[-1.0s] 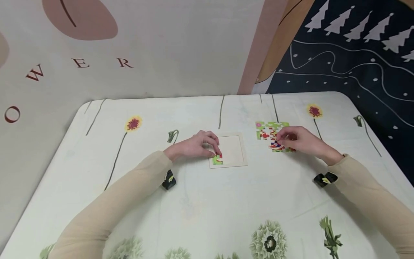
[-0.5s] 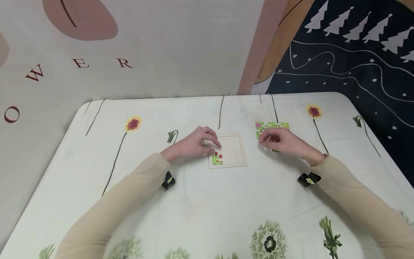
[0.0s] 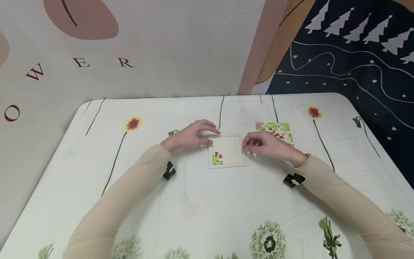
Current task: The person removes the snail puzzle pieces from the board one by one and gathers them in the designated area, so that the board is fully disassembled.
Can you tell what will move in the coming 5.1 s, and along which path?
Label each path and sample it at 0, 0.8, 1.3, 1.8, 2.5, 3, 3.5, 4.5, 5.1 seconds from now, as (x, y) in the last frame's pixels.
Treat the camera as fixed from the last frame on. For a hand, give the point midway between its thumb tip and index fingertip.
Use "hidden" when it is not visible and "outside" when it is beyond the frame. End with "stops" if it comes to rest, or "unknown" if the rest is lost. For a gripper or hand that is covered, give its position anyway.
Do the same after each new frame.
green corner snail puzzle piece: (217, 159) (217, 159) (217, 159) (218, 161) (218, 161) (225, 160) (235, 158) (263, 147) (263, 147)
right hand: (240, 149) (219, 154) (215, 156) (216, 157) (215, 155) (220, 153) (231, 152) (259, 141) (259, 141)

